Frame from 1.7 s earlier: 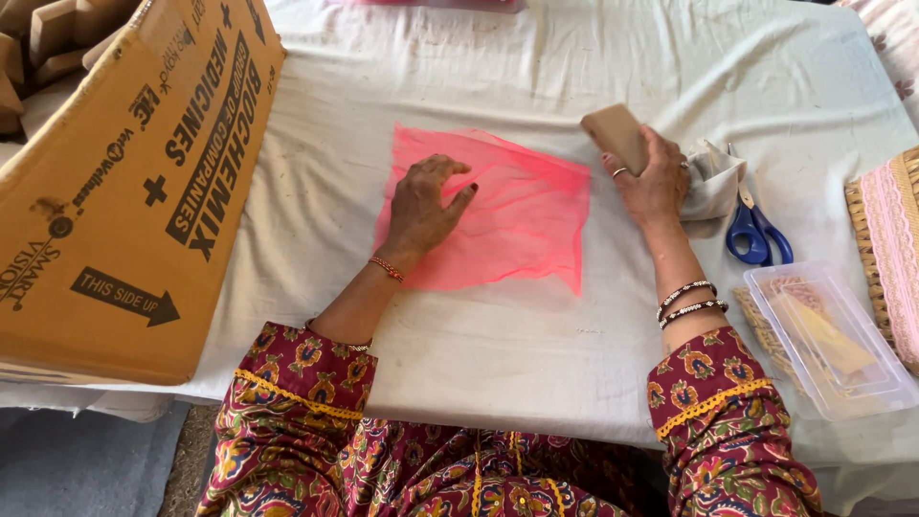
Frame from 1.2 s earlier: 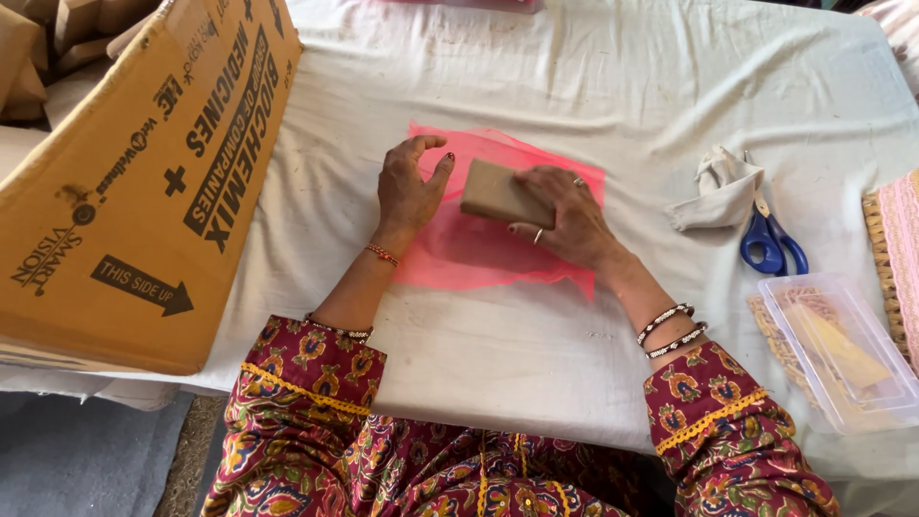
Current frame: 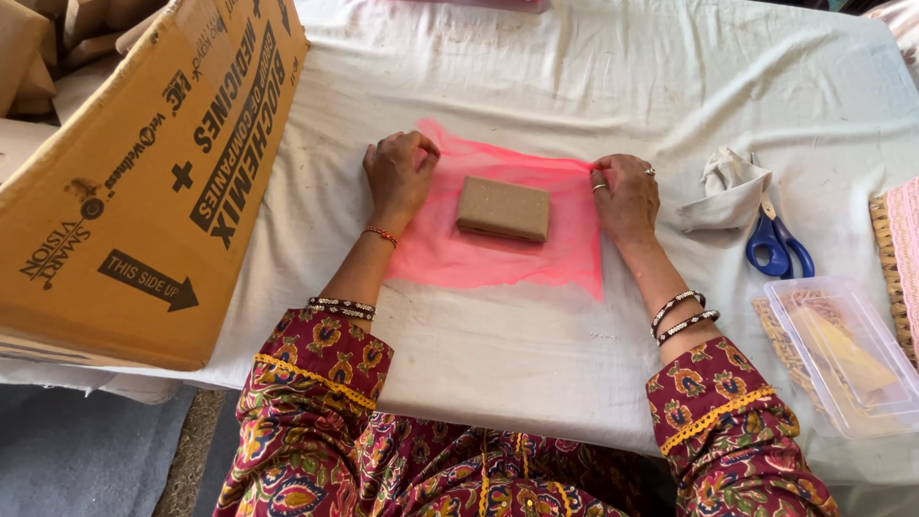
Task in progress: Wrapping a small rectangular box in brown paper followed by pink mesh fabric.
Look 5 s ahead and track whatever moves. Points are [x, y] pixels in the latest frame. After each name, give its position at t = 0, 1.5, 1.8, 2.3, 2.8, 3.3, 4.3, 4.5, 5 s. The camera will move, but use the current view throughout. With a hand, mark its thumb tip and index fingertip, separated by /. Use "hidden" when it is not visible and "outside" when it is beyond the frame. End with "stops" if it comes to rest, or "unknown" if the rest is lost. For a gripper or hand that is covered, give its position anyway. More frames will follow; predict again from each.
left hand: [436, 157]/[432, 154] [453, 151]/[450, 128] [473, 178]/[476, 159] [435, 147]/[437, 138] [545, 286]/[529, 270] [541, 284]/[536, 288] [431, 146]/[428, 145] [423, 144]/[423, 148] [410, 184]/[410, 192]
right hand: [594, 176]/[596, 171] [627, 159]/[631, 147] [628, 177]/[620, 168] [520, 239]/[520, 196] [532, 243]/[520, 191] [521, 236]/[520, 183] [584, 169]/[583, 166] [596, 175]/[585, 172] [581, 224]/[575, 221]

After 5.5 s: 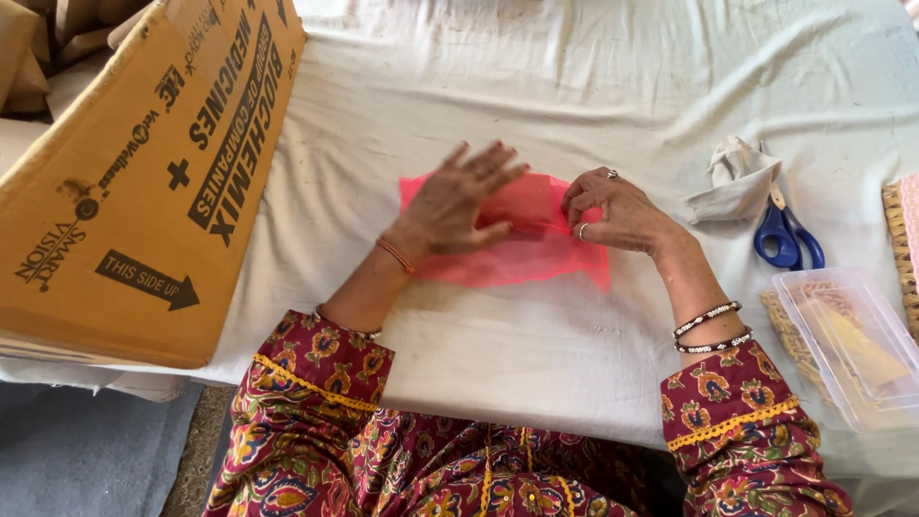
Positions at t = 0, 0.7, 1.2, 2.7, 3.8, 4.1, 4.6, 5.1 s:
pink mesh fabric: [505, 225] [507, 226] [502, 220] [498, 221] [503, 198] [502, 201] [497, 200] [498, 195]
left hand: [509, 229]/[524, 165] [488, 237]/[488, 233] [519, 300]/[513, 266] [489, 273]/[482, 269] [493, 167]/[491, 165] [498, 187]/[486, 184] [459, 199]/[450, 186] [465, 144]/[454, 153]
right hand: [584, 233]/[580, 230] [529, 217]/[517, 197] [524, 219]/[518, 200] [522, 204]/[516, 200] [523, 221]/[522, 191] [536, 213]/[523, 199] [534, 201]/[525, 188] [542, 195]/[530, 186]

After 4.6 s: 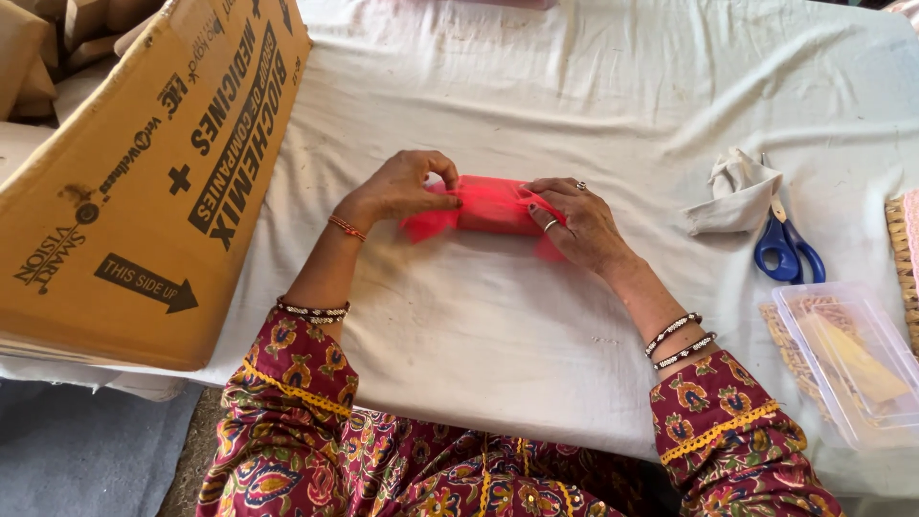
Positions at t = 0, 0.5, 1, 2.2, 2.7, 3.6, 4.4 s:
pink mesh fabric: [494, 207] [496, 201] [512, 197] [499, 212] stops
left hand: [457, 205]/[448, 191] [464, 150]/[454, 159] [469, 170]/[459, 169] [466, 174]/[469, 161] [464, 177]/[467, 164] [523, 232]/[528, 188] [522, 233]/[525, 187]
right hand: [531, 208]/[523, 195] [539, 203]/[528, 194] [589, 176]/[585, 176] [544, 197]/[545, 195] [554, 188]/[557, 191] [552, 187]/[555, 188] [597, 180]/[600, 187]

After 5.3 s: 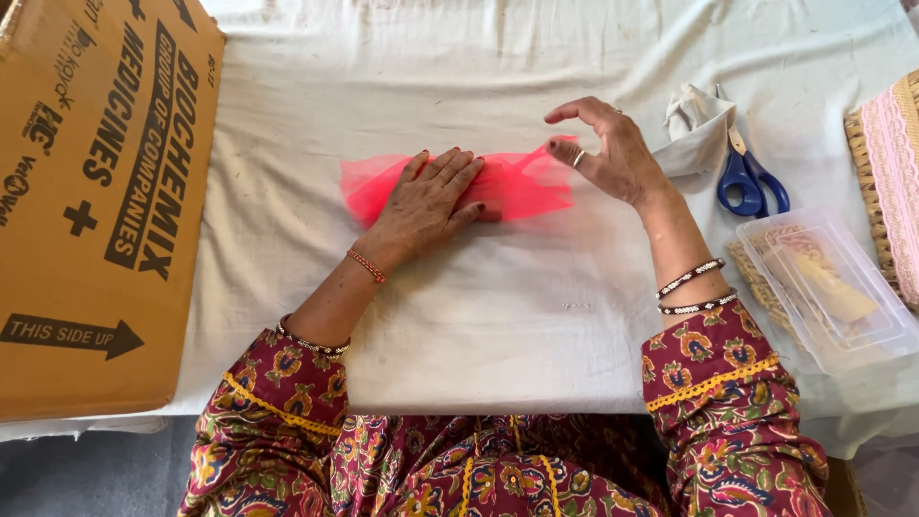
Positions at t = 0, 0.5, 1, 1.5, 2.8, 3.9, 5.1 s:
left hand: [478, 207]/[475, 157] [480, 208]/[477, 159] [478, 207]/[475, 160] [480, 208]/[476, 159] [479, 211]/[470, 158] [327, 137]/[317, 136] [305, 123]/[303, 122]
right hand: [546, 142]/[555, 127] [582, 142]/[583, 134] [520, 201]/[527, 182] [552, 104]/[567, 96] [455, 240]/[456, 156] [459, 231]/[455, 169] [459, 230]/[454, 170]

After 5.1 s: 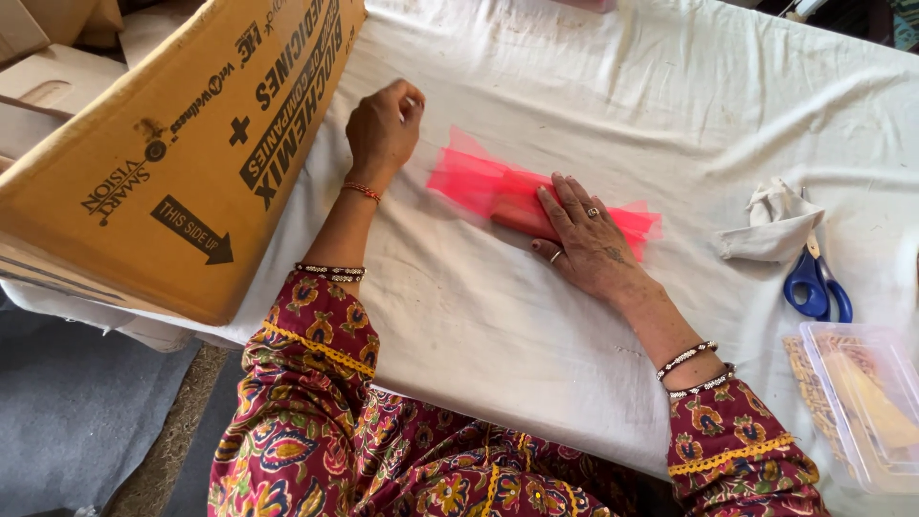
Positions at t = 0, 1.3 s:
left hand: [421, 104]/[417, 103] [539, 194]/[543, 155]

